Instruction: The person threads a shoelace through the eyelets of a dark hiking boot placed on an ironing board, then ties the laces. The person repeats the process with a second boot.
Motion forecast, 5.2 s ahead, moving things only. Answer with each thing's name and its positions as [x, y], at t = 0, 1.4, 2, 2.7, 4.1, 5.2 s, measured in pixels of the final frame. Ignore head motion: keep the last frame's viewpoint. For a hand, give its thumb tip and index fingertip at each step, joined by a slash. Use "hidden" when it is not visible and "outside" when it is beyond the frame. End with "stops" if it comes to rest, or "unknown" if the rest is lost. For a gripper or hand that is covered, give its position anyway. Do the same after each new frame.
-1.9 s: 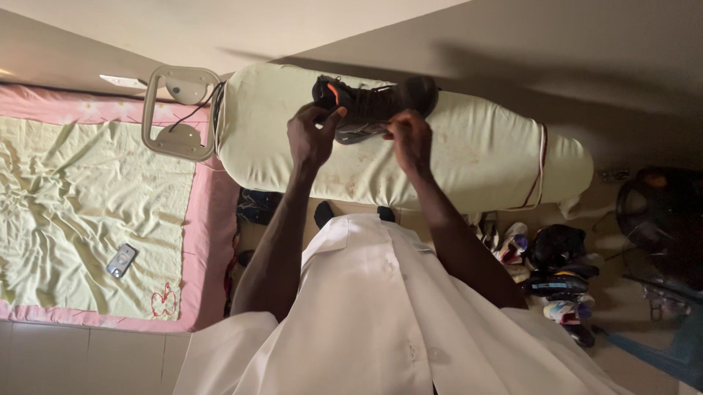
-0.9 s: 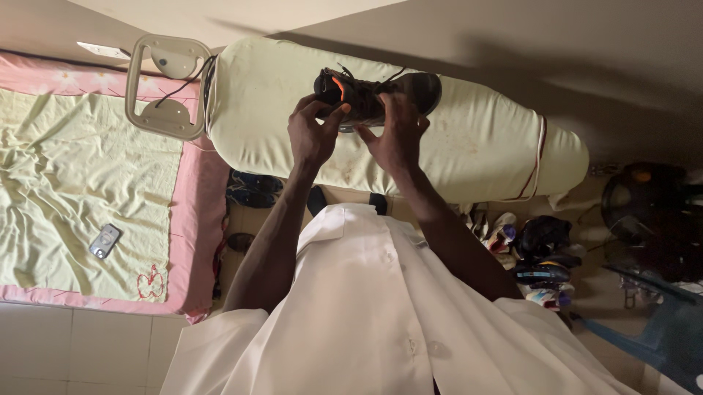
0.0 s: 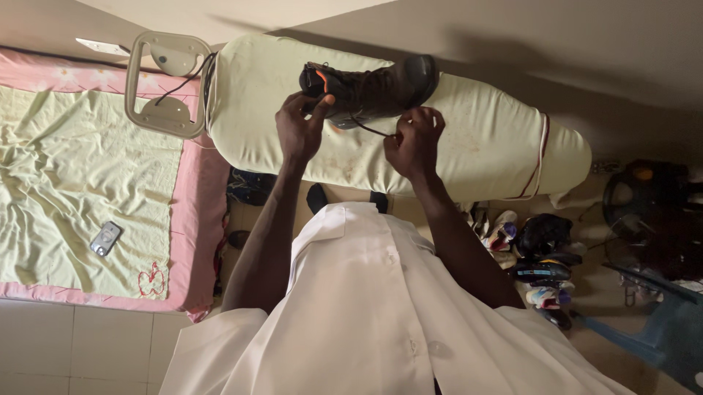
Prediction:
dark shoelace: [371, 126] [371, 114] [375, 125] [370, 104] [374, 119] [360, 109]
right hand: [395, 137]/[400, 139] [368, 107]/[369, 106] [381, 100]/[377, 104] [355, 125]/[362, 105] [381, 111]/[382, 101] [355, 115]/[358, 100]

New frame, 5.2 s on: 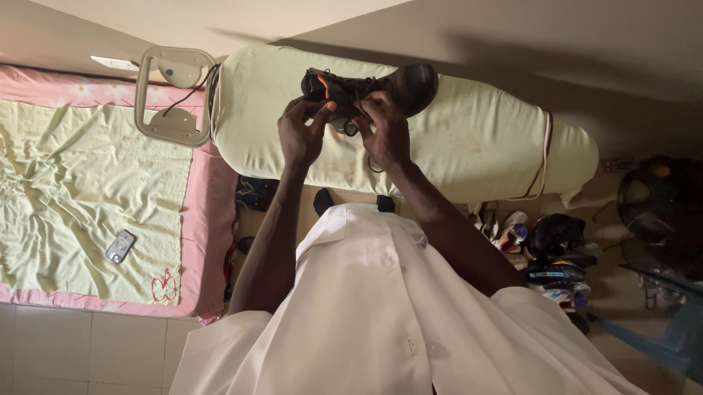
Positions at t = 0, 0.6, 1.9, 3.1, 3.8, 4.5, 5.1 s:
dark hiking boot: [368, 93] [364, 100] [381, 108] [378, 115] [377, 116] [379, 117] [382, 119]
dark shoelace: [360, 114] [383, 128] [440, 110] [450, 118] [457, 129] [465, 134] [462, 132]
left hand: [333, 104]/[321, 104] [325, 105]/[315, 105] [354, 121]/[343, 115] [343, 123]/[332, 114] [340, 124]/[329, 116] [343, 123]/[332, 115] [349, 127]/[339, 118]
right hand: [355, 120]/[358, 105] [406, 85]/[401, 89] [378, 103]/[379, 97] [382, 102]/[372, 85] [381, 100]/[364, 87] [407, 94]/[386, 69] [388, 93]/[377, 83]

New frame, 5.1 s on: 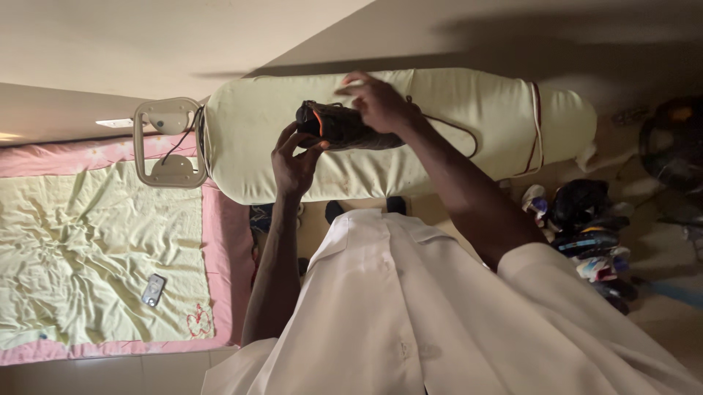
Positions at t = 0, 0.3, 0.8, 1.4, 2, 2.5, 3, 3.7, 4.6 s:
dark hiking boot: [356, 127] [361, 126] [367, 126] [373, 127] [371, 133] [363, 122] [347, 119] [352, 120] [359, 123]
dark shoelace: [439, 121] [382, 75] [409, 90] [415, 98] [447, 126] [433, 96] [429, 109] [426, 123] [413, 83]
left hand: [326, 142]/[315, 137] [336, 143]/[323, 134] [348, 141]/[333, 131] [355, 147]/[339, 134] [357, 122]/[337, 104] [339, 124]/[324, 111] [326, 128]/[311, 115] [333, 125]/[320, 121] [336, 125]/[324, 120]
right hand: [359, 101]/[345, 95] [393, 61]/[392, 52] [430, 118]/[428, 107] [395, 143]/[398, 136] [508, 125]/[510, 123] [413, 112]/[409, 110] [345, 118]/[350, 113] [356, 109]/[347, 100] [361, 121]/[352, 109]

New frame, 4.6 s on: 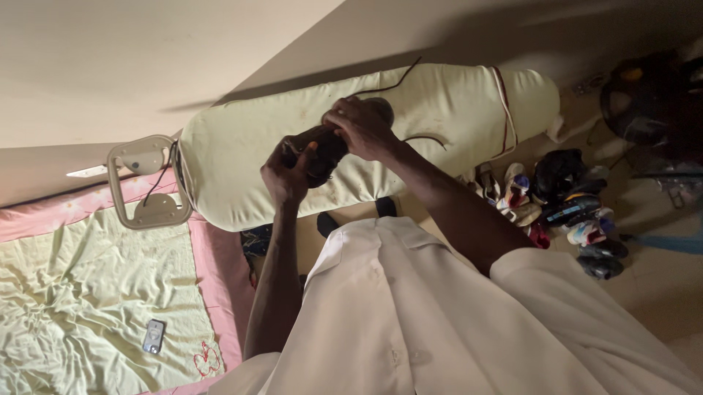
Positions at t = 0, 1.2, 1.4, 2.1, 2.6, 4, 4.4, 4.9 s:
dark hiking boot: [336, 138] [329, 140] [329, 138] [324, 138] [327, 132] [353, 132] [357, 131] [355, 122]
dark shoelace: [382, 91] [362, 93] [337, 99] [338, 97] [365, 88] [431, 87] [400, 66] [364, 106]
left hand: [313, 144]/[301, 140] [304, 145]/[296, 140] [301, 146]/[295, 141] [296, 147]/[291, 142] [299, 140]/[292, 137] [327, 125]/[315, 123] [326, 127]/[315, 126] [320, 122]/[314, 121]
right hand: [337, 135]/[327, 125] [328, 131]/[320, 126] [353, 85]/[354, 79] [363, 73]/[361, 66] [593, 24]/[592, 16] [484, 62]/[491, 54] [431, 32]/outside [351, 142]/[359, 151]

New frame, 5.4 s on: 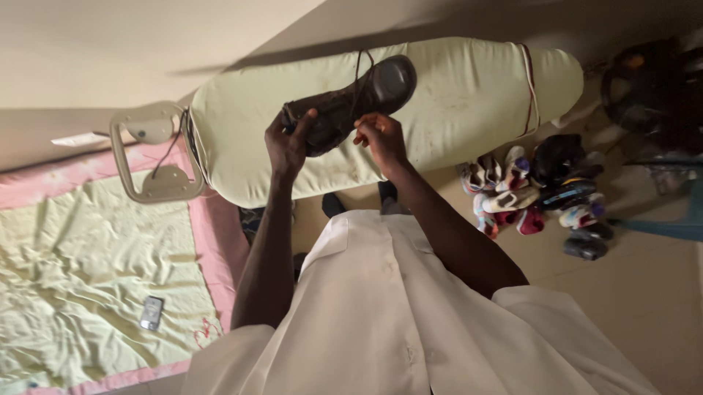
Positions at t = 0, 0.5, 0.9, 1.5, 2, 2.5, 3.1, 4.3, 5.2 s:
dark hiking boot: [349, 105] [338, 102] [336, 100] [331, 99] [315, 95] [315, 96] [320, 95] [320, 94] [329, 111]
dark shoelace: [359, 90] [348, 91] [340, 86] [336, 85] [316, 90] [320, 92] [324, 89] [321, 85] [291, 90]
left hand: [312, 113]/[309, 110] [300, 112]/[301, 106] [300, 117]/[301, 112] [297, 121]/[296, 116] [285, 128]/[280, 124] [289, 129]/[280, 125] [291, 129]/[282, 125] [290, 130]/[281, 126] [305, 128]/[290, 121]
right hand: [361, 125]/[358, 124] [349, 122]/[353, 121] [354, 108]/[355, 109] [346, 116]/[353, 106] [350, 106]/[351, 102] [338, 106]/[340, 103] [349, 107]/[349, 111] [356, 103]/[356, 106] [335, 52]/[335, 51]

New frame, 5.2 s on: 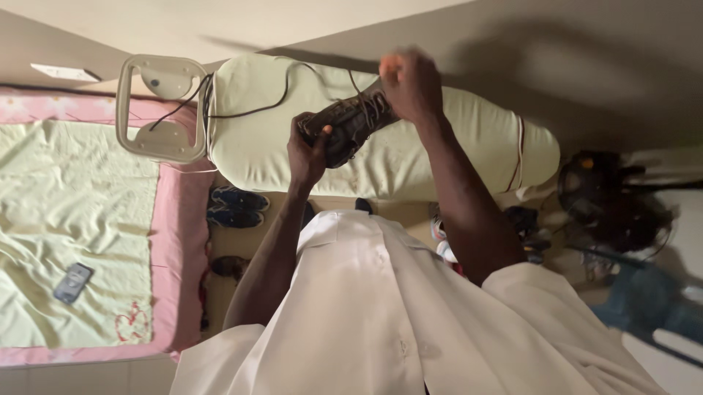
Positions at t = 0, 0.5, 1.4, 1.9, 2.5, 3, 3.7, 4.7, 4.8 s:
dark shoelace: [330, 88] [306, 82] [325, 98] [339, 110] [367, 107] [366, 108] [369, 105] [361, 110] [359, 110]
left hand: [328, 127]/[316, 117] [334, 131]/[321, 117] [332, 130]/[319, 116] [332, 128]/[319, 114] [333, 128]/[321, 115] [330, 130]/[318, 116] [328, 132]/[315, 117] [323, 122]/[311, 109] [323, 118]/[310, 103]
right hand: [383, 68]/[383, 68] [372, 116]/[368, 112] [383, 100]/[381, 85] [396, 94]/[394, 83] [405, 91]/[403, 79] [402, 84]/[402, 82] [403, 80]/[404, 64] [663, 78]/[654, 78] [664, 101]/[654, 101]

